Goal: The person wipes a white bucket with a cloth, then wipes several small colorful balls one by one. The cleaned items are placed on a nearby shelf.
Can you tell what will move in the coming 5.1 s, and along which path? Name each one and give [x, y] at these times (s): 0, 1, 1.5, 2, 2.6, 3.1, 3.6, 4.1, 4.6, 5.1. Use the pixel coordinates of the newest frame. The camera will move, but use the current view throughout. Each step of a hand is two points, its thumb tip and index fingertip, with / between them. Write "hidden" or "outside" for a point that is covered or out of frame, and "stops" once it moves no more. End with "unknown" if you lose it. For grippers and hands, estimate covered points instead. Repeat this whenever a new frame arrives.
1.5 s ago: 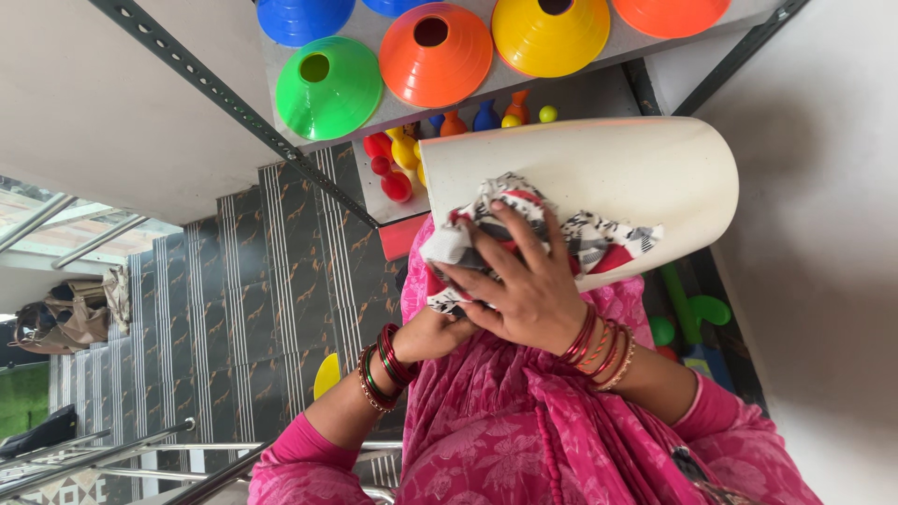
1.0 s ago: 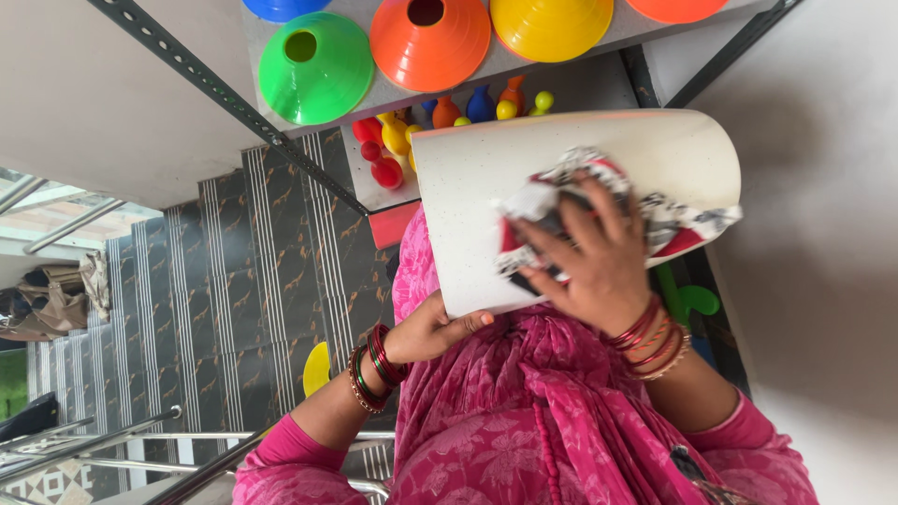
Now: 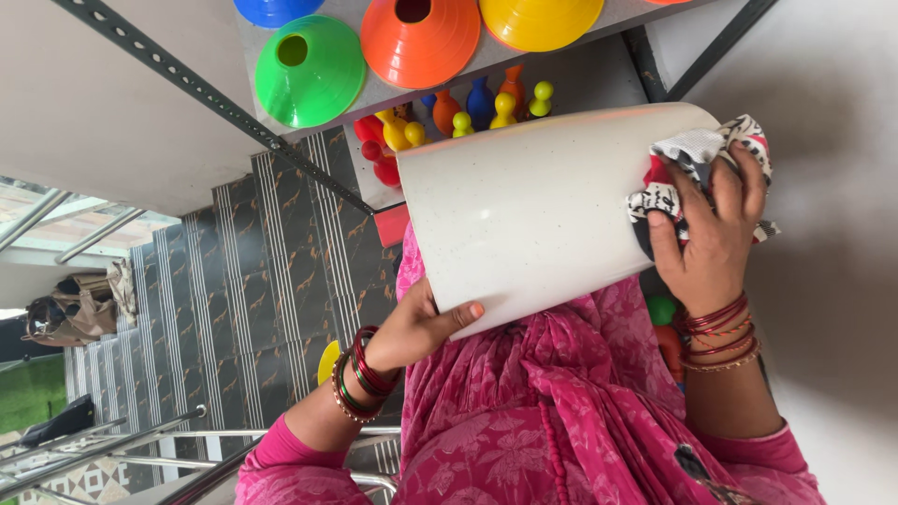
white plastic bucket: [561, 213] [583, 187] [574, 202] [572, 222] [569, 205] [566, 189] [572, 189] [565, 197] [562, 205] [554, 208]
red, black and white patterned cloth: [697, 174] [511, 236] [656, 178] [715, 169] [695, 179] [567, 206] [525, 226] [612, 175] [687, 154] [679, 163]
left hand: [479, 310]/[486, 273] [477, 319]/[487, 281] [492, 323]/[505, 302] [480, 333]/[496, 286] [500, 322]/[509, 291] [488, 313]/[498, 281] [488, 319]/[497, 299] [492, 321]/[502, 293] [483, 321]/[488, 274] [476, 298]/[484, 268]
right hand: [648, 214]/[669, 171] [468, 300]/[446, 272] [590, 224]/[600, 174] [669, 205]/[685, 169] [645, 219]/[666, 172] [499, 267]/[492, 215] [462, 284]/[445, 241] [541, 225]/[547, 172] [636, 179]/[648, 146] [623, 192]/[638, 149]

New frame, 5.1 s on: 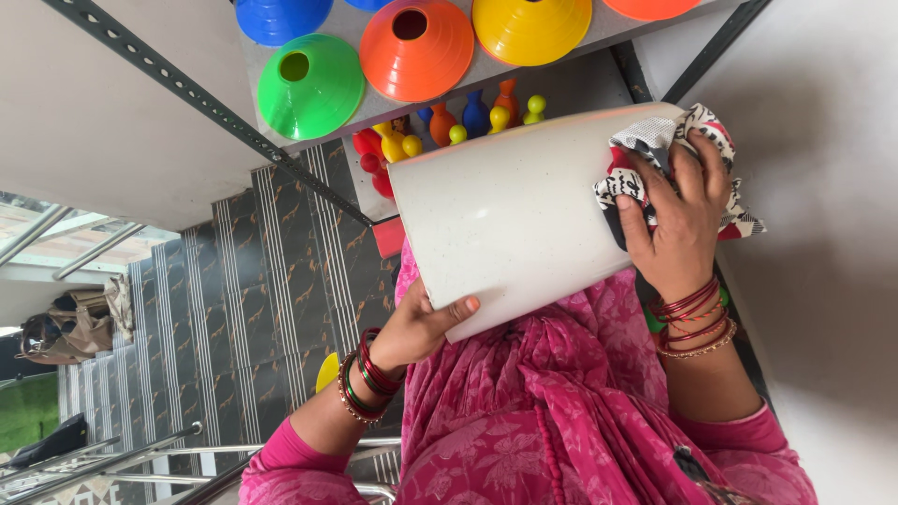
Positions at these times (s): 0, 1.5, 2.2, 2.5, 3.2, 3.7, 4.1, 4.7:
white plastic bucket: [550, 213] [557, 206] [551, 219] [534, 203] [540, 193] [537, 194] [534, 199] [531, 207]
red, black and white patterned cloth: [671, 168] [608, 197] [679, 166] [638, 166] [510, 216] [506, 220] [645, 168] [654, 164]
left hand: [475, 303]/[482, 273] [478, 327]/[493, 302] [455, 287]/[442, 229] [453, 308]/[461, 274] [450, 306]/[455, 272] [445, 302]/[452, 276] [447, 303]/[453, 273] [374, 222]/[421, 210]
right hand: [617, 197]/[631, 156] [537, 248]/[545, 195] [638, 196]/[657, 159] [595, 203]/[609, 155] [442, 275]/[430, 222] [446, 282]/[424, 241] [585, 204]/[600, 156] [617, 199]/[638, 157]

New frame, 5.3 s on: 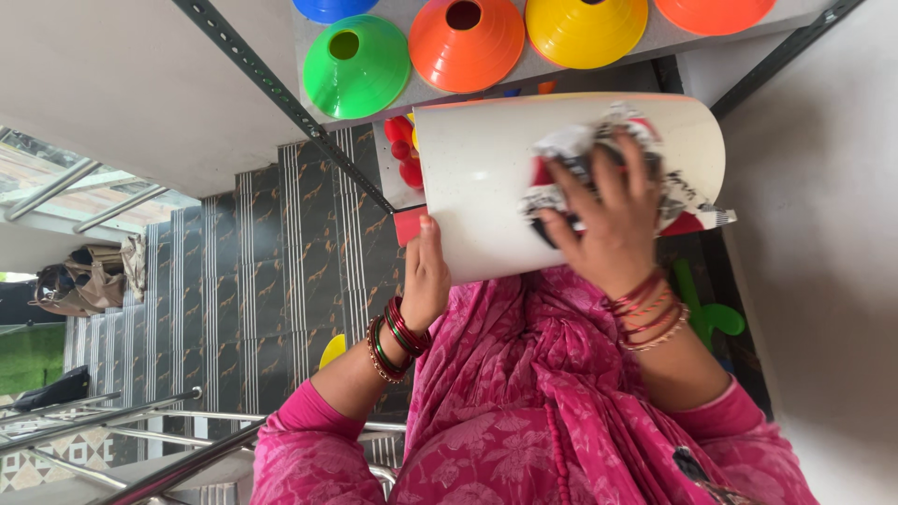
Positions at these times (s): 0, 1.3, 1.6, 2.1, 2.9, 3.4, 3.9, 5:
white plastic bucket: [568, 182] [575, 196] [568, 205] [566, 213] [580, 195] [578, 200] [578, 203] [590, 180]
red, black and white patterned cloth: [610, 175] [692, 148] [688, 166] [680, 187] [510, 224] [617, 200] [717, 163] [526, 200]
left hand: [424, 217]/[443, 263] [418, 263]/[457, 261] [407, 183]/[456, 173] [413, 189]/[450, 183] [372, 212]/[452, 178] [428, 213]/[463, 202] [434, 214]/[461, 196] [463, 274]/[482, 251]
right hand: [540, 212]/[551, 161] [635, 168]/[647, 134] [636, 192]/[650, 155] [622, 215]/[639, 169] [453, 280]/[443, 245] [538, 242]/[545, 191] [681, 186]/[699, 154] [462, 255]/[443, 217]

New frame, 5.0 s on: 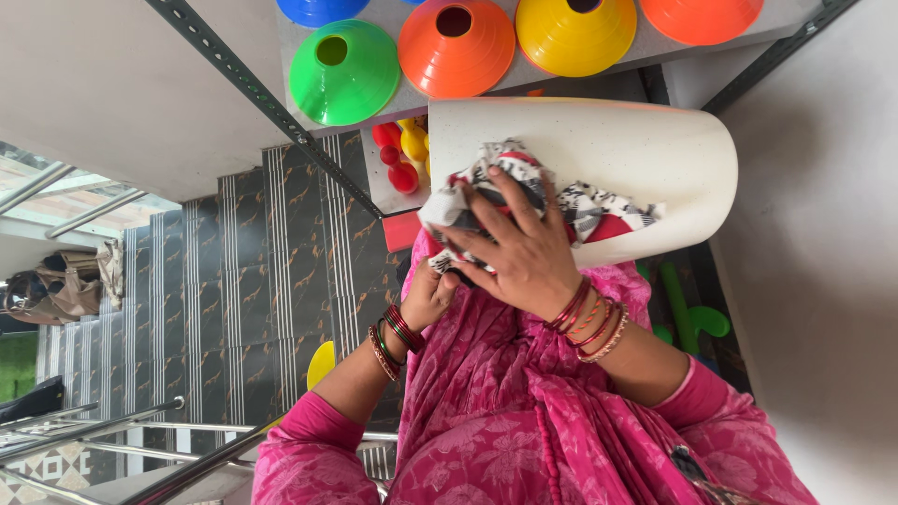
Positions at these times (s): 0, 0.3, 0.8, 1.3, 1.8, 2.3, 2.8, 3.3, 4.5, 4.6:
white plastic bucket: [581, 182] [575, 184] [569, 194] [580, 196] [732, 162] [722, 193] [678, 125] [659, 98] [632, 100] [632, 100]
red, black and white patterned cloth: [519, 203] [614, 184] [734, 156] [734, 200] [752, 296] [687, 293] [668, 210] [666, 160] [657, 193] [659, 228]
left hand: [456, 278]/[475, 255] [454, 273]/[467, 250] [434, 263]/[449, 259] [479, 277]/[467, 249] [658, 259]/[703, 255] [665, 252]/[662, 253] [644, 170]/[599, 138] [642, 156]/[614, 133] [634, 162]/[616, 141] [636, 168]/[618, 146]
right hand: [456, 259]/[437, 221] [537, 224]/[543, 173] [734, 167]/[719, 140] [716, 219]/[697, 195] [796, 278]/[772, 266] [719, 259]/[711, 250] [684, 183]/[679, 176] [673, 134]/[672, 130] [682, 165]/[664, 174] [688, 200]/[672, 205]

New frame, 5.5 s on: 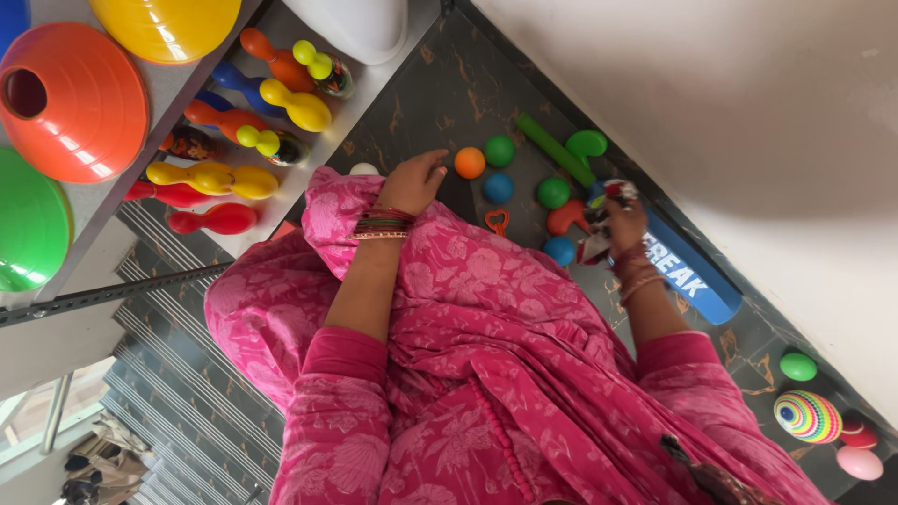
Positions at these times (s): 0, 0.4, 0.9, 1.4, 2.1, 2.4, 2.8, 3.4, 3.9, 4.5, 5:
red, black and white patterned cloth: [606, 219] [561, 193] [552, 187] [517, 181] [197, 213] [185, 264] [207, 246] [213, 224] [200, 254] [240, 212] [224, 212]
small green ball: [553, 192] [542, 183] [525, 169] [504, 151] [195, 256] [195, 253] [204, 247] [212, 239] [207, 250] [227, 241] [207, 226]
left hand: [443, 169]/[444, 151] [447, 173]/[447, 154] [443, 164]/[445, 145] [451, 153]/[448, 123] [158, 263]/[164, 235] [209, 229]/[198, 217] [224, 231]/[193, 211] [201, 242]/[192, 205] [226, 239]/[205, 211] [243, 251]/[191, 220] [214, 240]/[188, 209]
right hand: [604, 196]/[608, 189] [540, 212]/[545, 181] [553, 217]/[540, 186] [516, 172]/[525, 128] [228, 245]/[215, 201] [220, 286]/[173, 265] [207, 260]/[186, 221] [216, 239]/[204, 203] [219, 271]/[187, 245] [237, 215]/[226, 197] [227, 227]/[212, 192]

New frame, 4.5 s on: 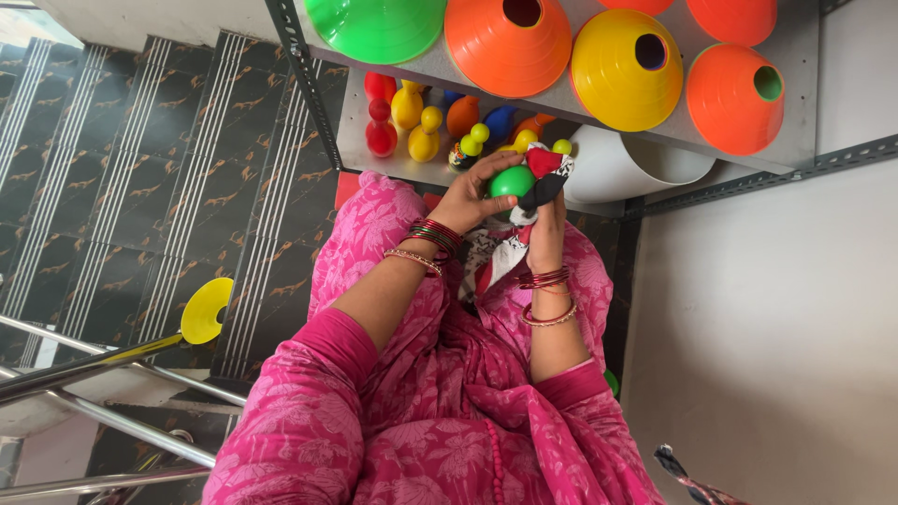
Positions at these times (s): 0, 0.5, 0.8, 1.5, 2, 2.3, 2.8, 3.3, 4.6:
red, black and white patterned cloth: [539, 187] [539, 178] [539, 178] [527, 183] [522, 179] [536, 183] [542, 189] [544, 200] [569, 189]
small green ball: [511, 187] [513, 168] [515, 171] [510, 178] [505, 164] [511, 167] [516, 162] [485, 156] [500, 187]
left hand: [518, 203]/[520, 158] [505, 177]/[501, 145] [515, 188]/[510, 142] [513, 204]/[508, 148] [499, 170]/[495, 132] [491, 164]/[499, 140] [501, 173]/[502, 134] [475, 157]/[470, 134] [502, 193]/[493, 156]
right hand: [546, 188]/[537, 170] [536, 185]/[545, 162] [533, 188]/[546, 162] [528, 196]/[534, 166] [519, 202]/[520, 174] [529, 196]/[542, 170] [540, 191]/[531, 184] [570, 191]/[576, 176] [576, 198]/[593, 179]

